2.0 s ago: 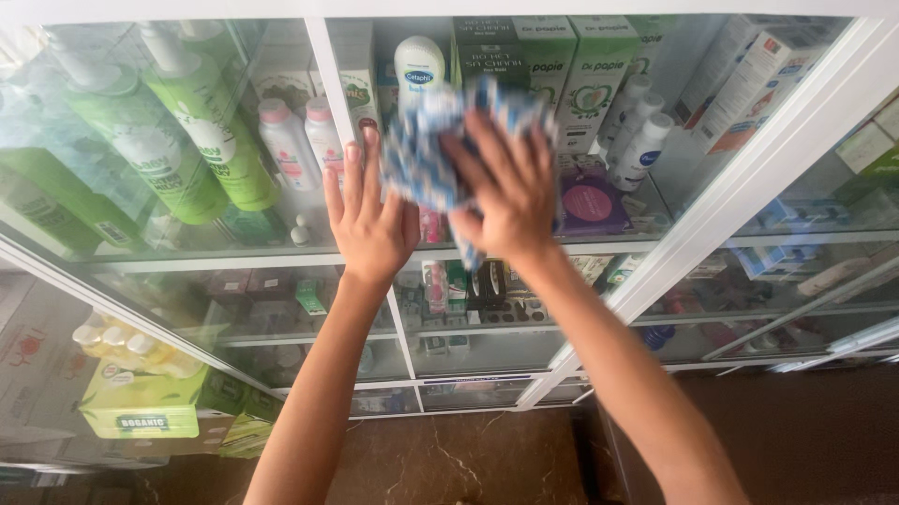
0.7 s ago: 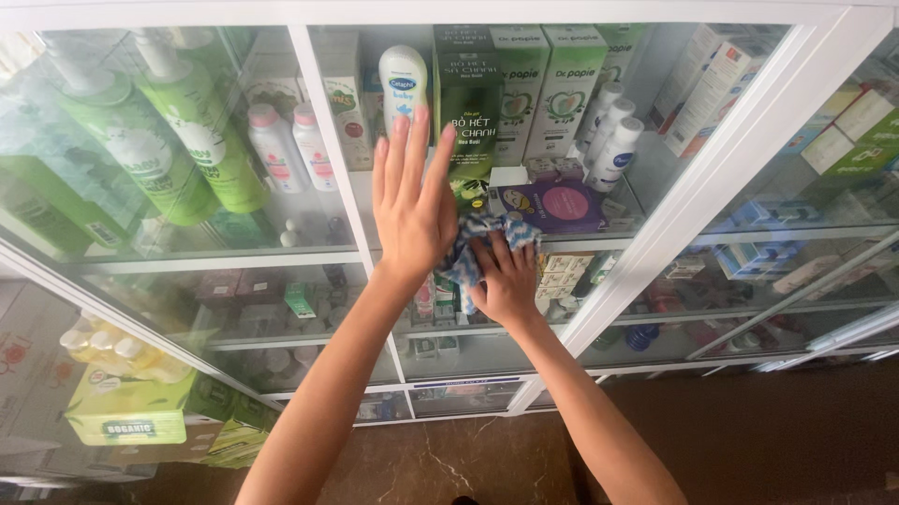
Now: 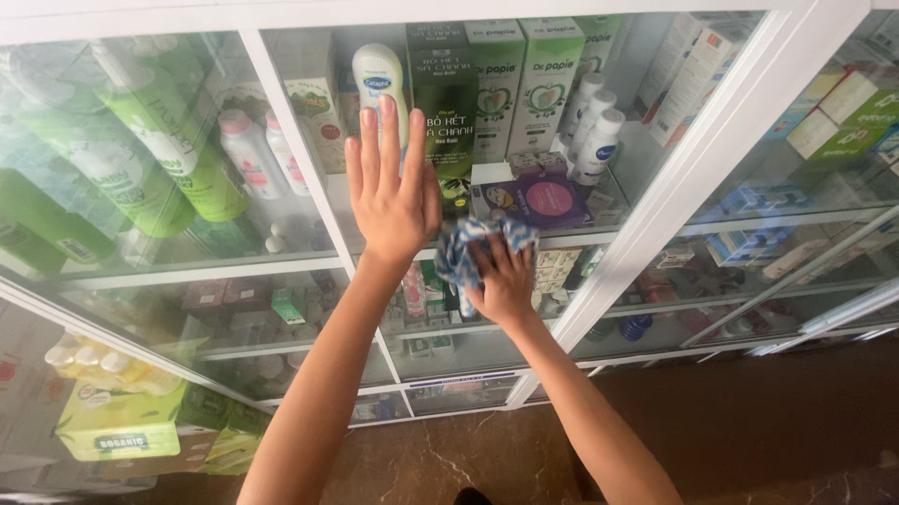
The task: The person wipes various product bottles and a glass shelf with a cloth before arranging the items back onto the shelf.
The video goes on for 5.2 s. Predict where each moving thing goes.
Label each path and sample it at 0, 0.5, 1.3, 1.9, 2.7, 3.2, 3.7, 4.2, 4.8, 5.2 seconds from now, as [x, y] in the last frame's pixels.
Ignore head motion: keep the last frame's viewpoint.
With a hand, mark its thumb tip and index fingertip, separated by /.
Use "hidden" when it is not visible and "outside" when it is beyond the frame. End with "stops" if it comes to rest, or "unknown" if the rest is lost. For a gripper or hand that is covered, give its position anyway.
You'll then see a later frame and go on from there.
blue and white zigzag cloth: [482, 250] [532, 105] [550, 91] [543, 186] [581, 173] [601, 218] [655, 110] [658, 124] [604, 199] [497, 148]
left hand: [420, 166]/[414, 115] [424, 165]/[417, 114] [422, 169]/[412, 117] [419, 160]/[404, 106] [509, 189]/[523, 136] [512, 188]/[526, 138] [513, 190]/[524, 143] [515, 193]/[529, 149] [500, 214]/[507, 161] [409, 208]/[399, 158]
right hand: [462, 278]/[470, 238] [509, 172]/[528, 103] [516, 139]/[546, 70] [530, 216]/[541, 170] [573, 196]/[585, 151] [570, 235]/[606, 200] [613, 155]/[672, 101] [613, 159]/[667, 103] [574, 218]/[604, 176] [470, 189]/[498, 137]

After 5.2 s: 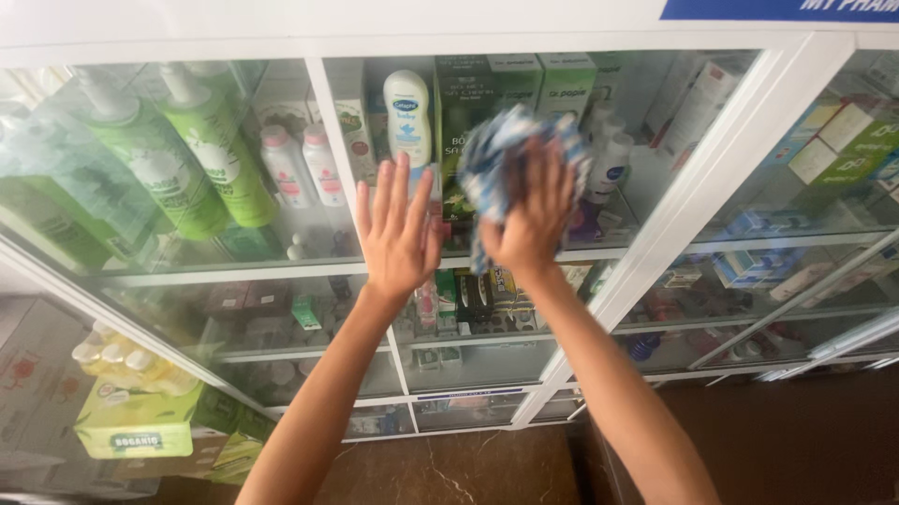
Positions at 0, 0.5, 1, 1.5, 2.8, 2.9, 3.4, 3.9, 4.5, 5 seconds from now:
blue and white zigzag cloth: [517, 166] [598, 134] [418, 196] [402, 195] [700, 187] [699, 182] [618, 193] [559, 195] [539, 214] [518, 216]
sliding glass cabinet door: [513, 238] [513, 238] [513, 238] [513, 238] [467, 229] [475, 224] [382, 234] [314, 236] [277, 242] [276, 228]
left hand: [431, 219]/[426, 171] [401, 234]/[390, 194] [403, 247]/[378, 192] [399, 252]/[360, 205] [600, 237]/[618, 188] [596, 229]/[618, 182] [507, 241]/[499, 197] [510, 261]/[491, 216] [451, 243]/[412, 205] [472, 247]/[469, 228]
right hand: [490, 204]/[518, 155] [571, 165]/[631, 119] [440, 230]/[437, 189] [416, 243]/[407, 189] [626, 218]/[649, 185] [634, 218]/[653, 185] [573, 225]/[591, 190] [541, 229]/[554, 194] [515, 245]/[527, 213] [513, 244]/[515, 223]

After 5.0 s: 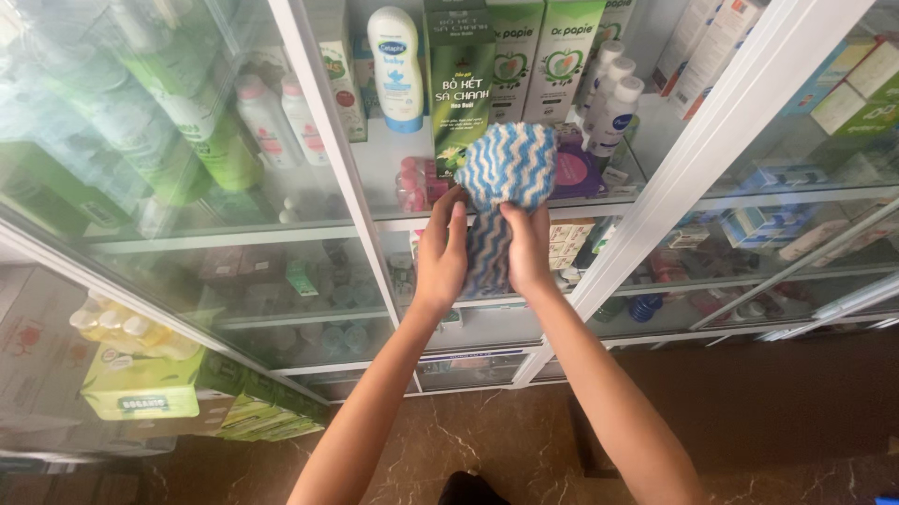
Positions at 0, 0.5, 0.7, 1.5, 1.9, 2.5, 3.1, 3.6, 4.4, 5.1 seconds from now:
blue and white zigzag cloth: [503, 182] [443, 188] [418, 188] [376, 167] [362, 178] [448, 364] stops
dark green Bo Ket Sa Chanh box: [461, 91] [461, 91] [461, 91] [461, 91] [461, 91] [454, 93] [456, 87] [666, 225] outside [772, 393]
left hand: [463, 211]/[461, 189] [429, 206]/[428, 204] [407, 200]/[384, 187] [428, 195]/[391, 172] [431, 161]/[390, 134] [486, 108]/[421, 75] [498, 120]/[415, 75] [691, 282]/[610, 189] [894, 445]/[877, 378] [754, 409]/[750, 368]
right hand: [510, 208]/[514, 183] [466, 178]/[464, 190] [450, 186]/[467, 167] [433, 189]/[425, 172] [465, 157]/[480, 128] [488, 122]/[485, 103] [497, 139]/[491, 107] [685, 287]/[686, 233] [878, 425]/outside [756, 400]/[790, 392]

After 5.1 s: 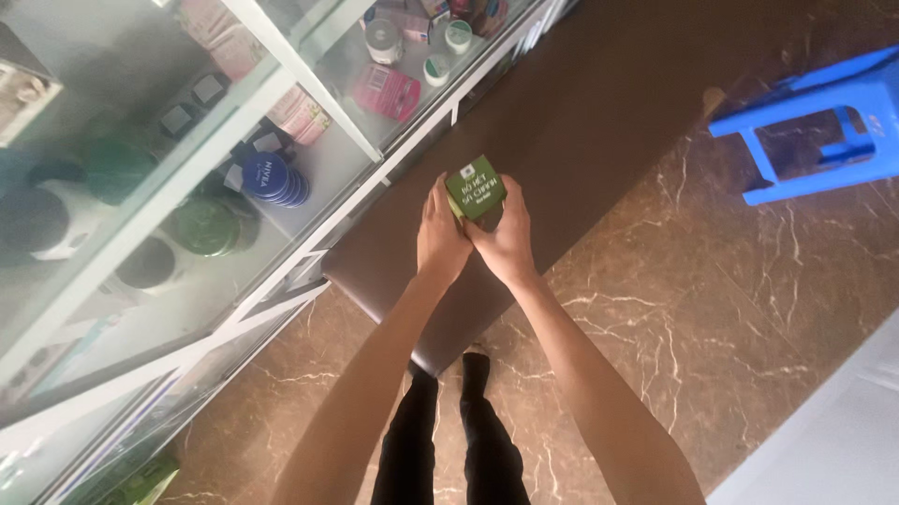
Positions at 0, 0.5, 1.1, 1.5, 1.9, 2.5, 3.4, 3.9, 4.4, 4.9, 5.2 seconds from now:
dark green Bo Ket Sa Chanh box: [475, 192] [444, 206] [492, 264] stops
left hand: [479, 220]/[443, 172] [458, 241]/[418, 193] [122, 447]/[45, 415] unknown
right hand: [462, 219]/[487, 178] [446, 236]/[465, 188] [94, 447]/[48, 411] unknown

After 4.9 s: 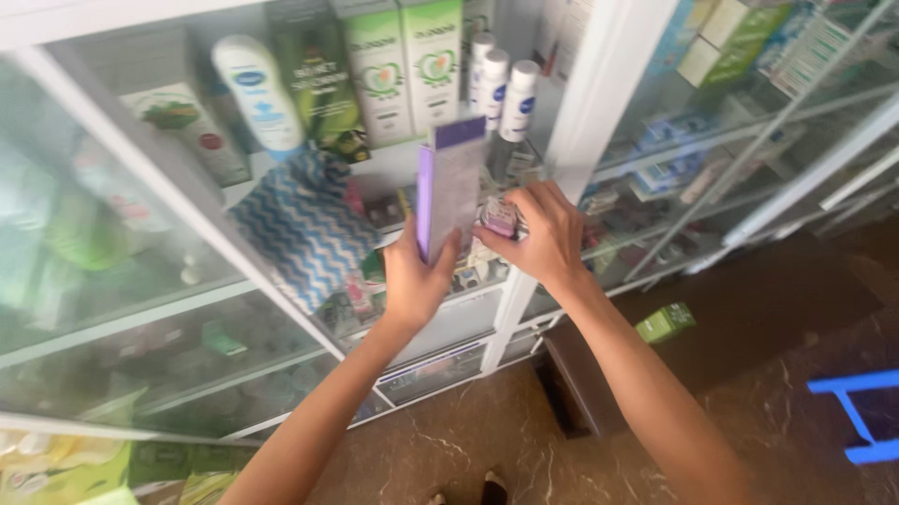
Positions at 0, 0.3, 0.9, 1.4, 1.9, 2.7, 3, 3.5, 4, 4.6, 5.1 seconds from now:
flat purple box with pink circle: [449, 189] [609, 237] [704, 278] [690, 290] [672, 303] [685, 299] stops
pair of small lilac boxes: [500, 217] [648, 266] [756, 315] [718, 312] [705, 317] [714, 317] stops
pair of white Nivea bottles: [506, 95] [506, 95] [506, 95] [506, 95] [506, 95] [506, 95] [506, 95] [506, 95] [506, 95] [482, 54] [474, 52]
left hand: [455, 236]/[436, 226] [594, 276]/[577, 270] [701, 304]/[672, 277] [688, 317]/[663, 286] [667, 330]/[656, 293] [687, 254]/[688, 228] [620, 247]/[621, 226] [524, 202]/[511, 176] [516, 108]/[485, 69] [480, 67]/[474, 49] [486, 63]/[489, 55]
right hand: [479, 229]/[509, 206] [607, 269]/[648, 251] [728, 319]/[758, 315] [695, 319]/[719, 313] [693, 324]/[710, 312] [699, 261]/[699, 251] [618, 257]/[617, 253] [521, 232]/[522, 202] [499, 134]/[559, 86] [486, 90]/[534, 50] [485, 63]/[503, 34]

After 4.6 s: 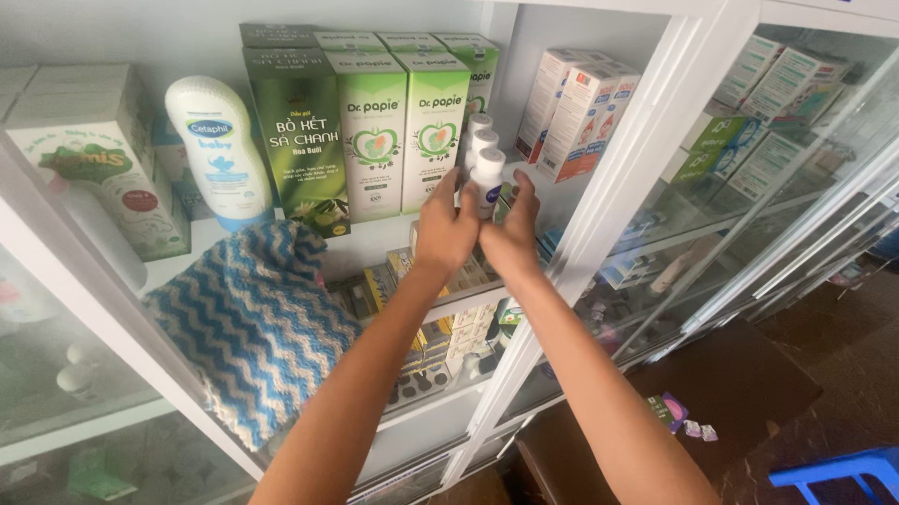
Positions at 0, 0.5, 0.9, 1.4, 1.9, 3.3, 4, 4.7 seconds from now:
pair of white Nivea bottles: [483, 174] [475, 172] [491, 176] [480, 193] [421, 185] [437, 224] [718, 421] [696, 454]
single white Nivea bottle: [475, 132] [475, 132] [475, 132] [475, 132] [475, 132] [495, 244] [745, 433] [709, 465]
left hand: [467, 188]/[456, 172] [475, 184]/[470, 178] [488, 181]/[480, 182] [527, 211]/[479, 183] [463, 198]/[398, 169] [463, 228]/[403, 193] [708, 458]/[670, 400] [708, 503]/[676, 442]
right hand: [470, 210]/[516, 174] [469, 184]/[483, 160] [482, 188]/[496, 164] [555, 180]/[503, 170] [502, 165]/[494, 159] [472, 264]/[478, 234] [692, 467]/[697, 406] [688, 488]/[687, 463]

